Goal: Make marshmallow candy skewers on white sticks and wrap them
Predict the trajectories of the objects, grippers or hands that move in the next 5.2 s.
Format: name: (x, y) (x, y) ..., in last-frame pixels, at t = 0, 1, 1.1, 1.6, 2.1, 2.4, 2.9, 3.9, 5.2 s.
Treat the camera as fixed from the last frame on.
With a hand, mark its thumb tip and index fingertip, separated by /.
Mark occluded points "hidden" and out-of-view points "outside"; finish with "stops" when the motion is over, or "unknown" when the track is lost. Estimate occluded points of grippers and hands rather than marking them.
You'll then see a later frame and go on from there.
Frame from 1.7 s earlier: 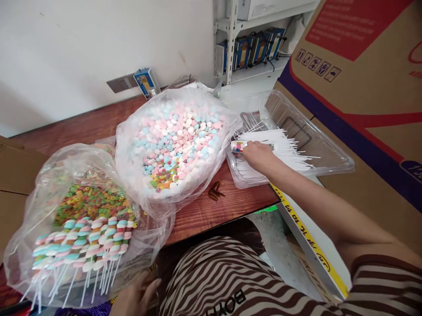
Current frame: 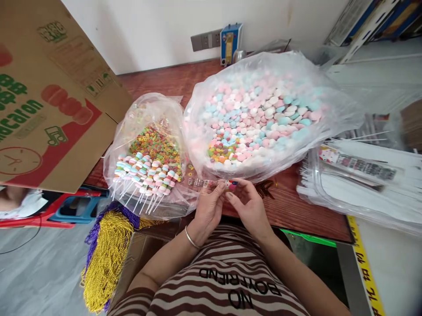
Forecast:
clear printed candy wrapper: (211, 184) (204, 189) (204, 189) (201, 189) (198, 190) (162, 200) (106, 232) (144, 193) (153, 187)
pastel marshmallow skewer on a white stick: hidden hidden hidden hidden hidden hidden (138, 172) (172, 183) (189, 189)
left hand: (226, 183)/(221, 183) (206, 184)/(204, 182) (205, 184)/(200, 181) (206, 184)/(206, 191) (202, 183)/(204, 190) (153, 191)/(155, 203) (99, 225)/(109, 229) (140, 186)/(147, 196) (159, 181)/(162, 188)
right hand: (231, 191)/(233, 183) (215, 188)/(220, 191) (216, 187)/(223, 195) (214, 191)/(220, 193) (212, 202)/(211, 191) (199, 199)/(194, 194) (133, 185)/(134, 185) (198, 177)/(193, 176) (216, 199)/(212, 197)

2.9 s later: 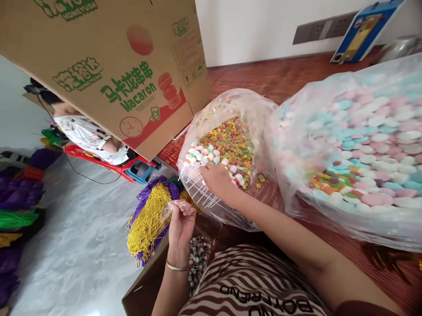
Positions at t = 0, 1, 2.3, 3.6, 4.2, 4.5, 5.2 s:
clear printed candy wrapper: (177, 208) (220, 189) (235, 188) (253, 190) (254, 189) (255, 186) (263, 186)
pastel marshmallow skewer on a white stick: (210, 163) (259, 193) (280, 210) (281, 211) (280, 213) (282, 210) (285, 205)
left hand: (175, 200)/(178, 206) (219, 181)/(220, 192) (248, 186)/(240, 191) (264, 189)/(256, 182) (266, 174)/(267, 190) (266, 173)/(272, 190) (267, 174)/(267, 171)
right hand: (204, 175)/(202, 174) (305, 202)/(294, 198) (318, 240)/(315, 236) (315, 242)/(302, 252) (307, 243)/(301, 246) (307, 234)/(302, 250) (308, 231)/(302, 236)

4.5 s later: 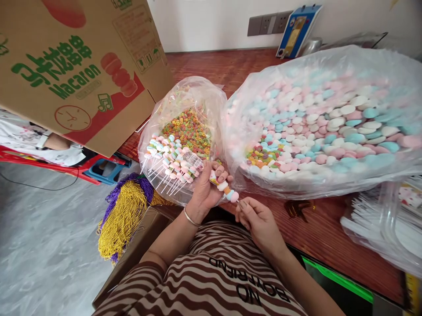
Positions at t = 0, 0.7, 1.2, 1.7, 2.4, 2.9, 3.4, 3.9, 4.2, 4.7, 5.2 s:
clear printed candy wrapper: (200, 168) (207, 167) (205, 165) (207, 161) (210, 164) (210, 165) (216, 164) (210, 169) (213, 168) (217, 169) (218, 167)
pastel marshmallow skewer on a white stick: (223, 185) (225, 180) (222, 184) (224, 183) (227, 179) (226, 177) (226, 180) (220, 177) (223, 179) stops
left hand: (208, 155)/(215, 170) (206, 156)/(211, 154) (215, 153)/(217, 160) (209, 157)/(222, 166) (217, 157)/(224, 171) (223, 162)/(220, 162) (223, 159)/(228, 172) (211, 150)/(215, 155) (210, 150)/(220, 159) (224, 159)/(229, 166) (224, 154)/(225, 163)
right hand: (240, 201)/(238, 214) (242, 198)/(240, 204) (238, 203)/(234, 203) (237, 196)/(236, 210) (239, 193)/(238, 208) (238, 195)/(236, 201) (236, 193)/(235, 203) (238, 197)/(235, 194) (239, 194)/(236, 205) (239, 198)/(234, 193) (237, 197)/(233, 207)

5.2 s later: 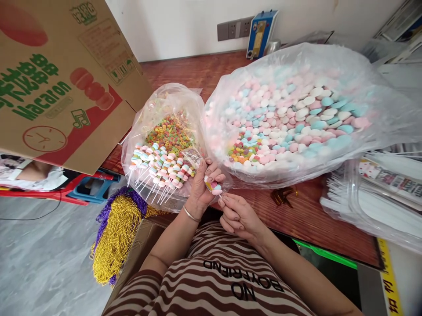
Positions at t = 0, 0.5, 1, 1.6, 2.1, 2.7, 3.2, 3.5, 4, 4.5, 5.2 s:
clear printed candy wrapper: (201, 169) (203, 169) (201, 169) (204, 171) (210, 166) (212, 161) (203, 171) (209, 172) (223, 161) stops
pastel marshmallow skewer on a white stick: (208, 180) (208, 173) (208, 175) (210, 177) (215, 174) (218, 172) (208, 178) (213, 176) (225, 169) stops
left hand: (205, 156)/(208, 164) (208, 157)/(209, 159) (209, 156)/(209, 158) (210, 158)/(210, 166) (217, 165)/(214, 160) (221, 165)/(225, 168) (204, 149)/(206, 158) (213, 153)/(213, 163) (229, 180)/(226, 173) (223, 184)/(221, 179) (224, 182)/(221, 181)
right hand: (222, 195)/(220, 206) (225, 190)/(222, 197) (228, 197)/(222, 190) (225, 198)/(220, 195) (226, 192)/(224, 197) (226, 186)/(223, 197) (223, 198)/(220, 203) (226, 191)/(223, 197) (235, 185)/(230, 193) (230, 188)/(229, 200) (229, 193)/(226, 199)

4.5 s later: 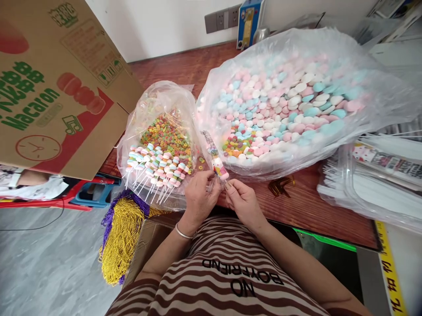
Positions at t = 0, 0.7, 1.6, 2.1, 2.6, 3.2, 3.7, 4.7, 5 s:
clear printed candy wrapper: (214, 156) (213, 156) (198, 173) (200, 172) (197, 167) (203, 172) (205, 167) (211, 164) (206, 168)
pastel marshmallow skewer on a white stick: (218, 165) (217, 165) (202, 176) (203, 174) (201, 170) (205, 174) (209, 170) (213, 167) (211, 171)
left hand: (217, 180)/(216, 174) (219, 178)/(216, 176) (193, 153)/(197, 160) (196, 147)/(199, 162) (179, 146)/(197, 150) (190, 144)/(199, 155) (202, 153)/(211, 154) (221, 173)/(231, 171) (226, 178)/(236, 175)
right hand: (224, 183)/(225, 194) (224, 188)/(222, 194) (220, 188)/(216, 201) (220, 192)/(219, 198) (218, 183)/(216, 195) (222, 190)/(218, 201) (226, 187)/(225, 196) (228, 187)/(224, 190) (227, 187)/(223, 188)

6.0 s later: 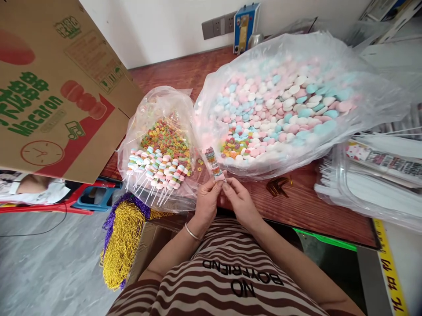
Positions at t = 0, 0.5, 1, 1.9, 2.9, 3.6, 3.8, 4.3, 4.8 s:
clear printed candy wrapper: (214, 165) (208, 177) (203, 173) (253, 184) (262, 182) (255, 172) (264, 175) (253, 168) (223, 241)
pastel marshmallow skewer on a white stick: (215, 168) (209, 178) (204, 173) (253, 184) (262, 182) (255, 172) (264, 175) (253, 168) (223, 241)
gold twist tie: hidden hidden hidden (281, 190) (246, 189) (244, 187) (247, 189) (240, 184) (236, 196)
left hand: (223, 180)/(225, 174) (226, 198)/(232, 185) (225, 189)/(219, 189) (229, 188)/(234, 188) (238, 189)/(243, 180) (248, 186)/(245, 189) (244, 191)/(246, 188) (236, 185)/(241, 184) (223, 225)/(252, 251)
right hand: (224, 183)/(223, 188) (223, 195)/(221, 198) (249, 200)/(247, 207) (282, 197)/(278, 197) (245, 192)/(246, 201) (247, 187)/(247, 190) (248, 188)/(248, 194) (240, 186)/(240, 189) (244, 228)/(237, 218)

